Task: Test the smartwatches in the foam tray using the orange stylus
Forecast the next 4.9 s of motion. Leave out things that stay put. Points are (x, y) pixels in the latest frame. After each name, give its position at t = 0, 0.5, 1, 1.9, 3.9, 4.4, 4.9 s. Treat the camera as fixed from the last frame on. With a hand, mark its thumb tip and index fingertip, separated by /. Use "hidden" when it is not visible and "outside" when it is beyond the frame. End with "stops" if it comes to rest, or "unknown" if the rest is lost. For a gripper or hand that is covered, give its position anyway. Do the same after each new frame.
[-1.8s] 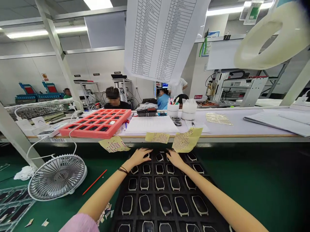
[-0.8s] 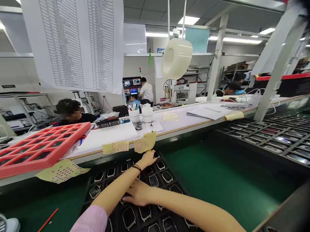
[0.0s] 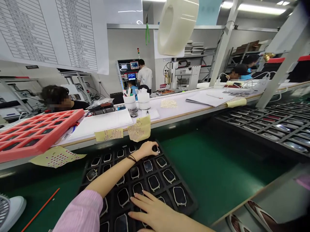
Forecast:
stack of silver and purple smartwatches: (155, 149) (145, 156) (132, 162) hidden hidden hidden outside
left hand: (157, 154)/(158, 147) (147, 158)/(146, 155) (128, 166)/(136, 161) outside/(82, 211) outside/(45, 220) unknown
right hand: outside/(128, 216) outside/(128, 217) outside/(124, 222) outside/(79, 207) unknown

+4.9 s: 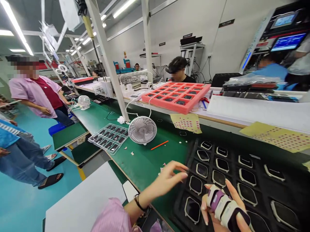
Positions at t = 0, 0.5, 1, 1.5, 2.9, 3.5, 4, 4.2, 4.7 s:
stack of silver and purple smartwatches: (225, 208) (224, 201) (224, 202) (221, 202) (224, 202) (223, 201) (225, 204) (226, 206) (223, 203)
small pinkish tab: hidden (162, 170) (164, 171) (195, 177) hidden hidden hidden hidden hidden
small pinkish tab: hidden hidden hidden hidden (168, 168) (185, 170) (215, 190) (218, 196) hidden
left hand: (185, 174)/(187, 170) (163, 170)/(163, 169) (165, 172)/(164, 170) (193, 179)/(193, 176) (167, 170)/(168, 170) (184, 168)/(183, 168) (215, 192)/(218, 189) (217, 197)/(224, 195) (180, 171)/(184, 170)
right hand: (238, 202)/(224, 180) (239, 195)/(226, 176) (239, 198)/(227, 178) (234, 201)/(228, 180) (232, 199)/(234, 181) (231, 200)/(232, 182) (228, 202)/(233, 186) (231, 205)/(237, 189) (226, 201)/(230, 184)

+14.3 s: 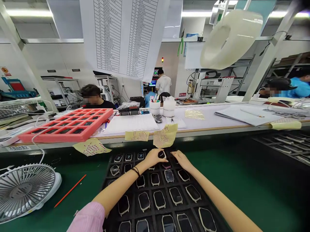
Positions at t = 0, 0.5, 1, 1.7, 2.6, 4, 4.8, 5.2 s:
left hand: (168, 162)/(165, 151) (155, 154)/(156, 151) (144, 161)/(145, 155) (126, 159)/(130, 154) (101, 165)/(107, 162) (86, 214)/(90, 208) (114, 177)/(118, 169) (117, 172)/(118, 164)
right hand: (171, 151)/(170, 153) (164, 157)/(160, 153) (150, 157)/(147, 154) (140, 158)/(136, 155) (147, 156)/(142, 154) (126, 184)/(126, 184) (158, 231)/outside unknown

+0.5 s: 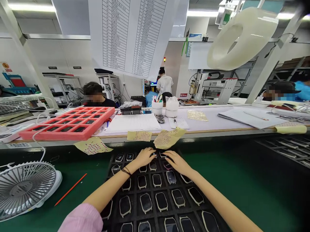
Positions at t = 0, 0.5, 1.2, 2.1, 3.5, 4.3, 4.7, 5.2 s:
silver smartwatch with yellow battery: (116, 169) (116, 169) (116, 169) (116, 169) (116, 169) (117, 170) (116, 168) (146, 201)
left hand: (158, 156)/(158, 153) (146, 162)/(147, 156) (128, 160)/(132, 155) (102, 166)/(109, 162) (87, 215)/(91, 209) (115, 178)/(119, 170) (118, 173)/(120, 165) (142, 199)/(150, 188)
right hand: (166, 159)/(162, 154) (152, 159)/(149, 154) (142, 159)/(138, 156) (149, 157)/(144, 154) (129, 186)/(129, 186) outside unknown

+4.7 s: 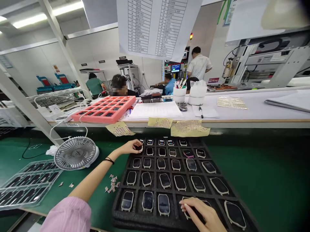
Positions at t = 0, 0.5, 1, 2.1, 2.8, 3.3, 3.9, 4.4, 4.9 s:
silver smartwatch with yellow battery: (138, 148) (166, 175) (172, 185) (174, 177) (149, 149) (162, 150) (139, 157) (137, 163) hidden
stack of silver smartwatches: hidden hidden hidden hidden (149, 151) (162, 150) (139, 157) (136, 164) (137, 169)
left hand: (141, 152)/(141, 145) (163, 171)/(171, 165) (168, 183)/(175, 173) (172, 174)/(176, 178) (149, 154)/(154, 149) (161, 153)/(165, 149) (138, 162)/(144, 154) (133, 168)/(142, 156) (126, 187)/(137, 173)

